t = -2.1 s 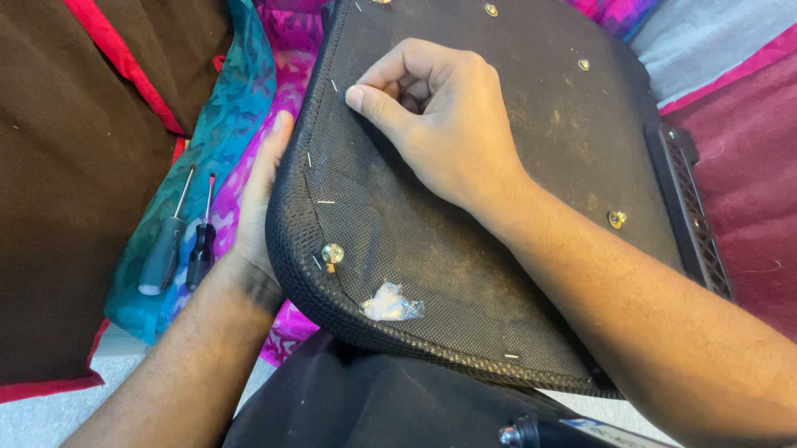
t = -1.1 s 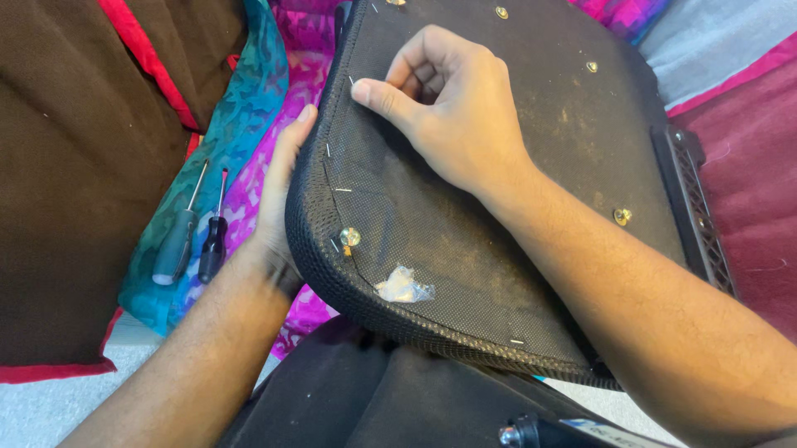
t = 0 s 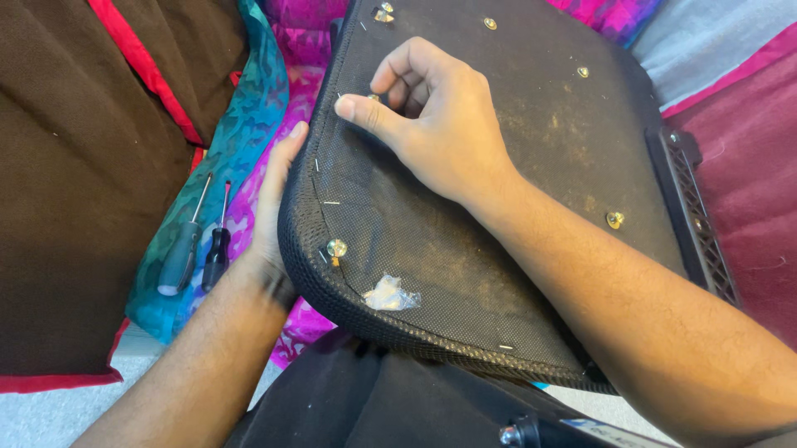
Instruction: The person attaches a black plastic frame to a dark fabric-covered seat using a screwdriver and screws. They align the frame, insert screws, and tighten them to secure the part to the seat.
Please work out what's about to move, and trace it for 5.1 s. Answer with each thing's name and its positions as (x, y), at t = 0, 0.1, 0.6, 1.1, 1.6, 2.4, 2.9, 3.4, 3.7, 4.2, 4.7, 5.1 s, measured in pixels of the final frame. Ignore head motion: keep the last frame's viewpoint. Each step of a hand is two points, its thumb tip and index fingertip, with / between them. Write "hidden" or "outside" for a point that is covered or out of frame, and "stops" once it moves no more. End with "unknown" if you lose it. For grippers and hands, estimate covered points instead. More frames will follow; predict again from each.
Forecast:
dark fabric-covered seat: (483, 184) (484, 183) (485, 182) (483, 180) (484, 180) (484, 179) (486, 178) (484, 178) (481, 177) (472, 175) (465, 158) (465, 172)
metal screw: (374, 98) (374, 98) (376, 96) (374, 92) (376, 93) (376, 91) (379, 89) (377, 87) (374, 90) (376, 86) (367, 74) (366, 84)
left hand: (295, 125)/(357, 128) (295, 123)/(358, 129) (295, 120)/(358, 129) (294, 120)/(357, 126) (295, 120)/(358, 125) (293, 117)/(358, 123) (298, 116)/(360, 124) (298, 116)/(361, 123) (294, 111)/(361, 116) (291, 109)/(349, 117) (284, 102)/(351, 116) (283, 111)/(344, 121)
right hand: (355, 106)/(381, 95) (353, 103)/(377, 100) (361, 104)/(362, 90) (367, 109)/(372, 81) (356, 108)/(382, 86) (357, 106)/(377, 76) (366, 102)/(377, 66) (368, 96)/(363, 68) (356, 102)/(360, 83) (353, 94)/(374, 92) (353, 85)/(371, 91) (344, 94)/(367, 77)

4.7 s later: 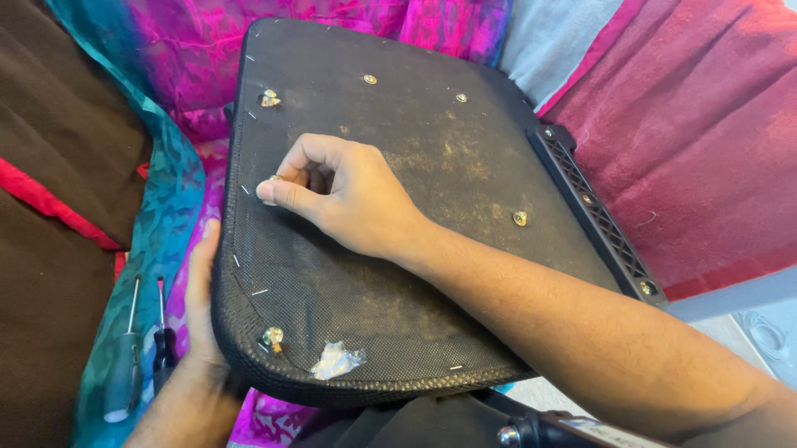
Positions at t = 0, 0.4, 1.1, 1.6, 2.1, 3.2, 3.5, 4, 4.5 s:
dark fabric-covered seat: (392, 214) (394, 225) (391, 228) (390, 228) (386, 226) (380, 226) (384, 224) (389, 225) (380, 222)
left hand: (210, 223)/(279, 211) (212, 228)/(275, 216) (205, 228)/(266, 216) (206, 225)/(269, 218) (188, 202)/(281, 211) (265, 205)/(233, 166) (260, 209)/(239, 165) (271, 209)/(242, 167) (280, 211)/(249, 177)
right hand: (263, 195)/(283, 192) (259, 204)/(277, 181) (261, 193)/(257, 183) (268, 186)/(255, 171) (268, 189)/(256, 175) (284, 176)/(280, 165) (274, 177)/(272, 166) (274, 132)/(284, 125) (279, 145)/(280, 138)

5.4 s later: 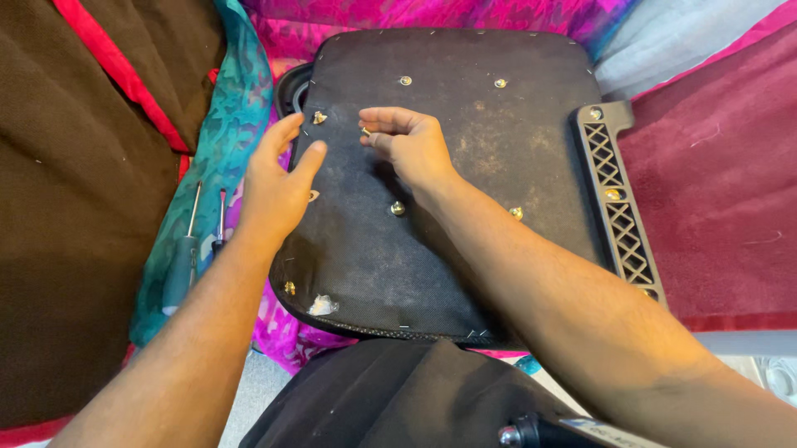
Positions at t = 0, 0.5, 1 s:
metal screw: (366, 131) (376, 167) (388, 174)
left hand: (324, 146)/(302, 114) (339, 156)/(334, 138) (334, 136)/(321, 137)
right hand: (371, 138)/(363, 116) (372, 173)/(377, 146) (374, 180)/(374, 159)

